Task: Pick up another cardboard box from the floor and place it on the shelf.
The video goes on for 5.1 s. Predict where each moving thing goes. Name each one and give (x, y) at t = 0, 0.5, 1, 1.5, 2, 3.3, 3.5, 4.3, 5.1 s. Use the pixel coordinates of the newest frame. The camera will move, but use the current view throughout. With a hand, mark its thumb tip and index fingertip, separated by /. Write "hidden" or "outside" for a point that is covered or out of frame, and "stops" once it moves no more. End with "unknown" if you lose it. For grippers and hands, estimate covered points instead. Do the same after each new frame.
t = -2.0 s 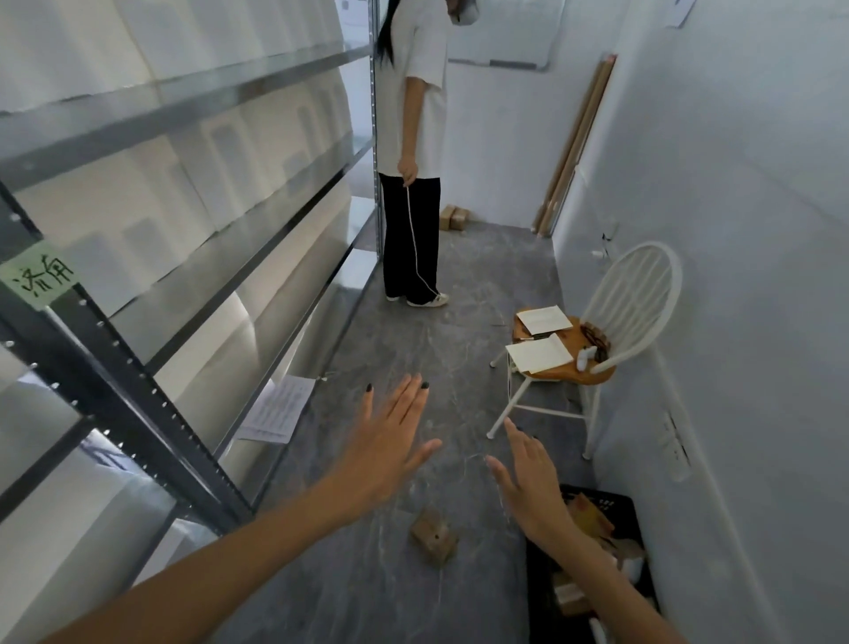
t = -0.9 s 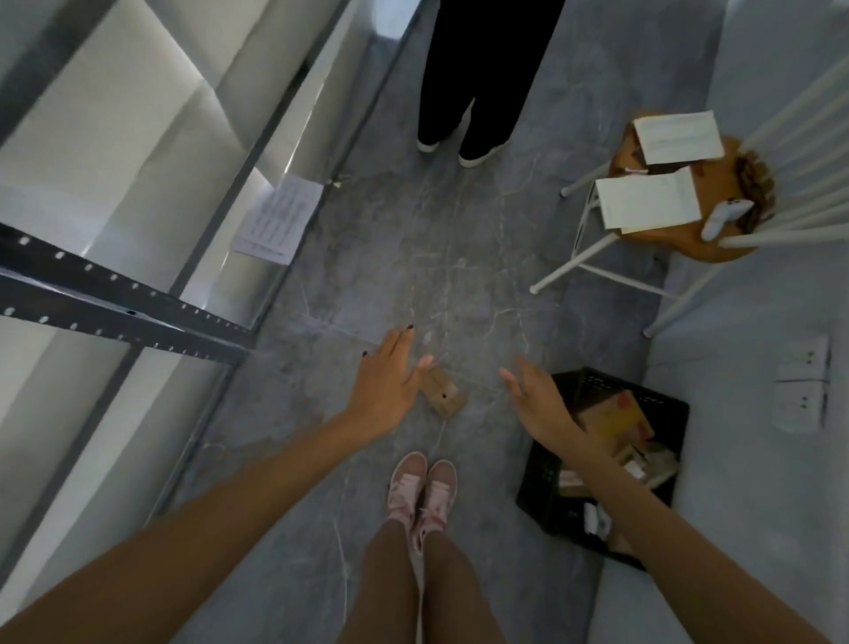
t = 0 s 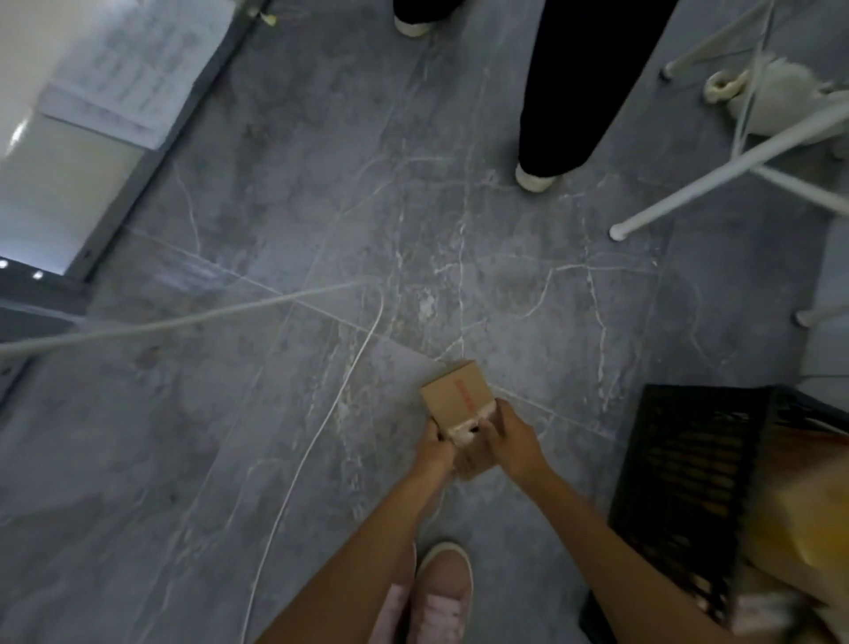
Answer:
small cardboard box with green 泰安 label: (463, 417) (578, 393) hidden hidden hidden hidden hidden hidden hidden
left hand: (457, 436)/(450, 415) (503, 417)/(517, 366) unknown
right hand: (484, 419)/(490, 408) (653, 424)/(621, 385) unknown

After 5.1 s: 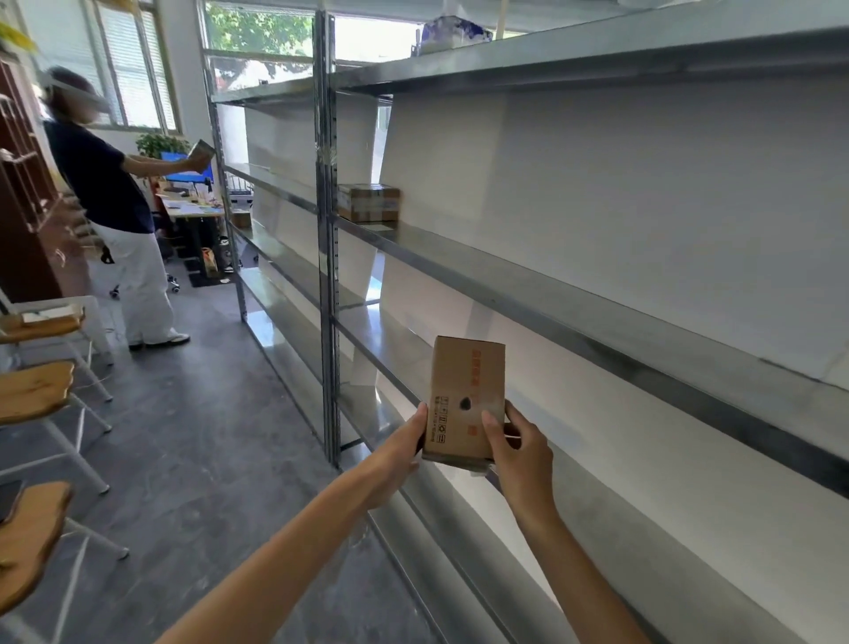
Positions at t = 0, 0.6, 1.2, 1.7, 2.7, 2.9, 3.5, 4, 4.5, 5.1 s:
small cardboard box with green 泰安 label: (466, 401) (380, 324) (365, 297) (377, 252) (387, 212) (391, 211) (392, 204) (405, 213) (404, 211) (400, 207)
left hand: (421, 403)/(453, 417) (346, 321)/(374, 336) (336, 295)/(360, 312) (352, 256)/(369, 265) (373, 216)/(392, 230) (372, 214)/(397, 231) (379, 209)/(404, 218) (383, 211)/(410, 217) (386, 218)/(409, 228) (384, 220)/(398, 212)
right hand: (485, 412)/(492, 398) (390, 327)/(405, 322) (371, 300)/(386, 297) (382, 253)/(395, 250) (380, 212)/(388, 208) (386, 214)/(404, 205) (369, 215)/(405, 198) (381, 222)/(400, 196) (371, 230)/(410, 207) (383, 228)/(410, 207)

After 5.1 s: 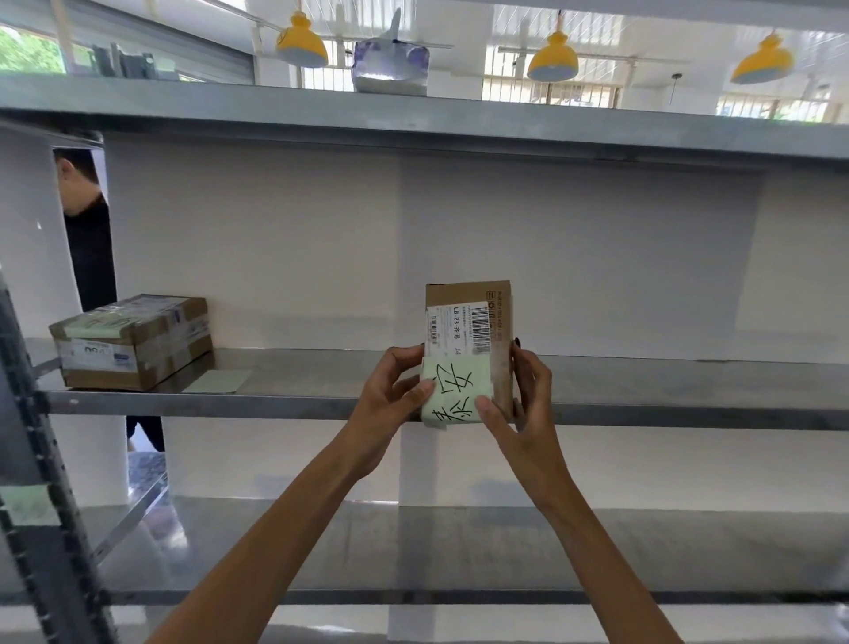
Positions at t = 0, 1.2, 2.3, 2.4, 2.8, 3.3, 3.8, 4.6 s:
small cardboard box with green 泰安 label: (468, 352) (448, 377) (435, 353) (418, 356) (335, 399) (211, 455) (105, 493) (165, 512)
left hand: (431, 381)/(429, 356) (418, 392)/(394, 356) (367, 343)/(394, 335) (353, 347)/(383, 341) (255, 394)/(287, 384) (130, 456)/(170, 444) (37, 486)/(83, 479) (112, 511)/(123, 518)
right hand: (472, 400)/(509, 348) (497, 331)/(492, 317) (478, 365)/(485, 354) (460, 366)/(469, 355) (379, 405)/(390, 389) (266, 459)/(285, 440) (162, 496)/(194, 480) (200, 510)/(215, 503)

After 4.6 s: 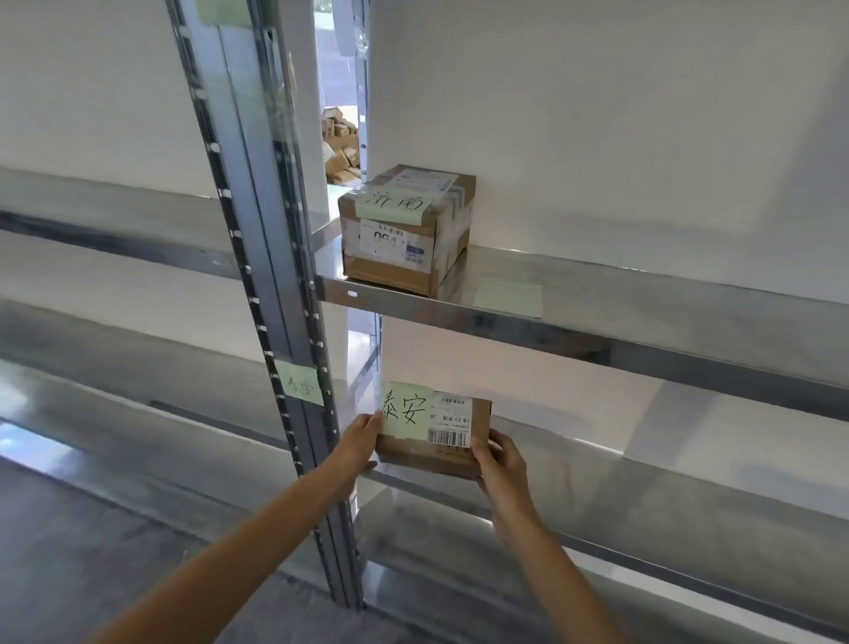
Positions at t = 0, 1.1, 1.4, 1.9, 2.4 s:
small cardboard box with green 泰安 label: (434, 429) (412, 397) (408, 401) (406, 404) (401, 399)
left hand: (379, 411)/(385, 418) (393, 389)/(389, 390) (387, 386)/(384, 390) (387, 388)/(382, 390) (401, 363)/(395, 347)
right hand: (469, 437)/(476, 429) (449, 401)/(443, 405) (443, 405)/(437, 408) (440, 408)/(432, 412) (462, 394)/(459, 400)

